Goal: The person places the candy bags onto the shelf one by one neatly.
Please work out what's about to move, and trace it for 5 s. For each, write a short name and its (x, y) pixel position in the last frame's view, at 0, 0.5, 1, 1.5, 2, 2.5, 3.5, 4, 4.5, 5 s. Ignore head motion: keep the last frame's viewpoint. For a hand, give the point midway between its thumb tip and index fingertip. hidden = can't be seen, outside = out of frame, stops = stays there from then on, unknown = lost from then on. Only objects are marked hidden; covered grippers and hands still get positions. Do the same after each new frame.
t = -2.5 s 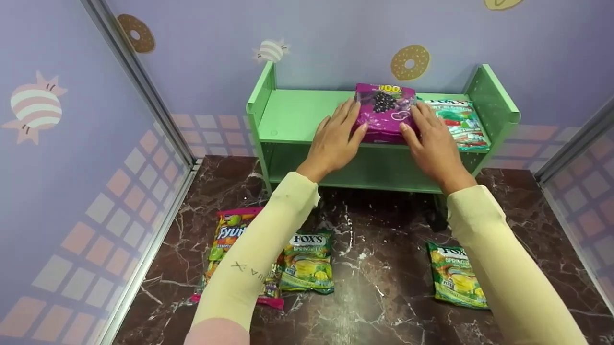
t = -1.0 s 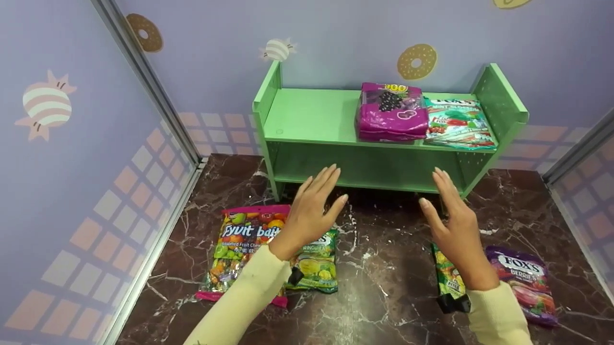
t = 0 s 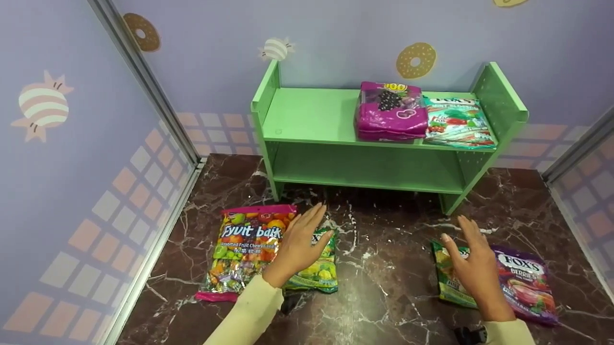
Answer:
green Fox's candy bag: (313, 260) (313, 260) (312, 259) (312, 260) (312, 260) (316, 261) (346, 261) (354, 262) stops
green Fox's candy bag: (459, 275) (459, 275) (465, 275) (465, 275) (461, 276) (442, 272) (412, 266) (406, 265) stops
purple Fox's berries candy bag: (523, 284) (523, 284) (522, 283) (522, 284) (519, 283) (499, 279) (467, 273) (461, 273) stops
left hand: (326, 216) (323, 237) (317, 253) (316, 254) (317, 254) (321, 255) (351, 256) (359, 257) (359, 257) (355, 252)
right hand: (447, 222) (472, 245) (490, 261) (488, 263) (485, 263) (464, 259) (432, 253) (426, 253) (425, 252) (415, 244)

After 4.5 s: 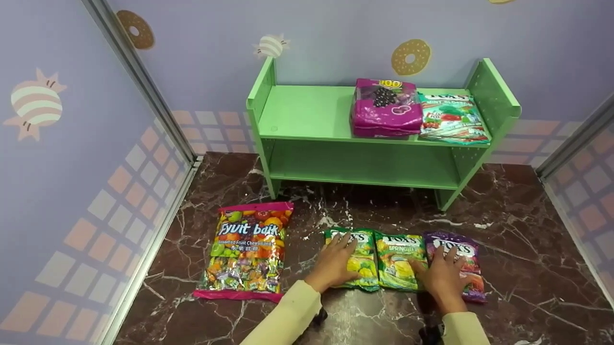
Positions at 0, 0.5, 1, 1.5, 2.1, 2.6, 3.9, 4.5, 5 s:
left hand: (356, 253) (352, 248) (332, 241) (294, 234) (237, 234) (219, 241) (220, 243) (223, 241) (225, 238)
right hand: (421, 248) (411, 239) (378, 230) (333, 231) (285, 248) (276, 249) stops

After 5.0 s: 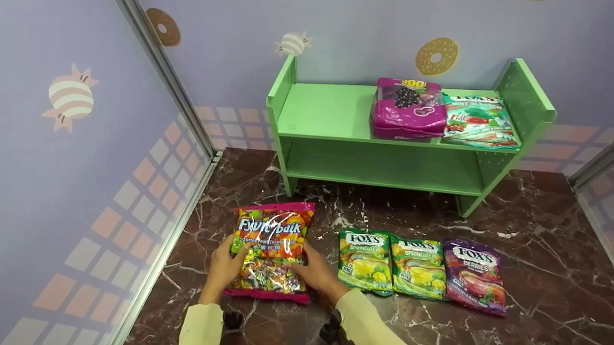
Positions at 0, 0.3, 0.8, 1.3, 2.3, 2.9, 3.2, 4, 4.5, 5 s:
large colorful fruit chewy candy bag: (272, 249) (273, 246) (276, 242) (278, 237) (283, 228) (287, 220) (290, 212) (299, 192) (307, 178) (312, 163)
left hand: (241, 233) (243, 231) (245, 227) (246, 224) (248, 216) (250, 207) (252, 201) (259, 181) (266, 167) (271, 152)
right hand: (291, 244) (293, 242) (298, 237) (301, 234) (309, 227) (315, 220) (318, 214) (331, 195) (338, 180) (344, 165)

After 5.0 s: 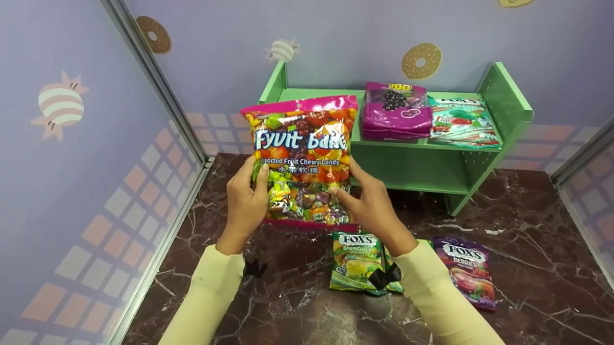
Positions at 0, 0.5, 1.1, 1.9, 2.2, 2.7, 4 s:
large colorful fruit chewy candy bag: (303, 164) (309, 149) (311, 133) (311, 111) (314, 101) (315, 93) (321, 101)
left hand: (263, 155) (271, 142) (271, 121) (275, 96) (276, 84) (280, 71) (292, 74)
right hand: (335, 166) (340, 153) (342, 133) (340, 106) (341, 94) (337, 85) (334, 100)

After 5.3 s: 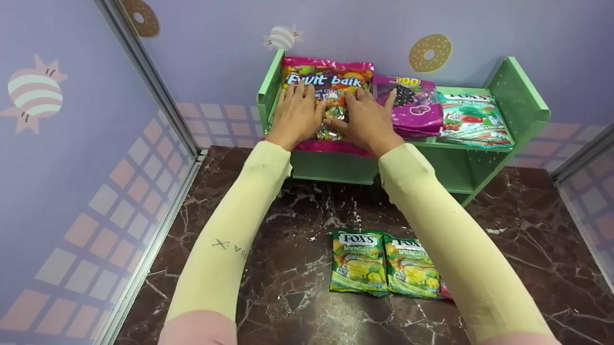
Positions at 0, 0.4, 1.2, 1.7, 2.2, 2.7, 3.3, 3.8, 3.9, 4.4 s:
left hand: (316, 89) (316, 89) (314, 97) (316, 116) (326, 144) (334, 171) (338, 194) (333, 208) (332, 210) (329, 218)
right hand: (332, 103) (332, 103) (337, 111) (360, 128) (377, 151) (387, 181) (390, 208) unknown

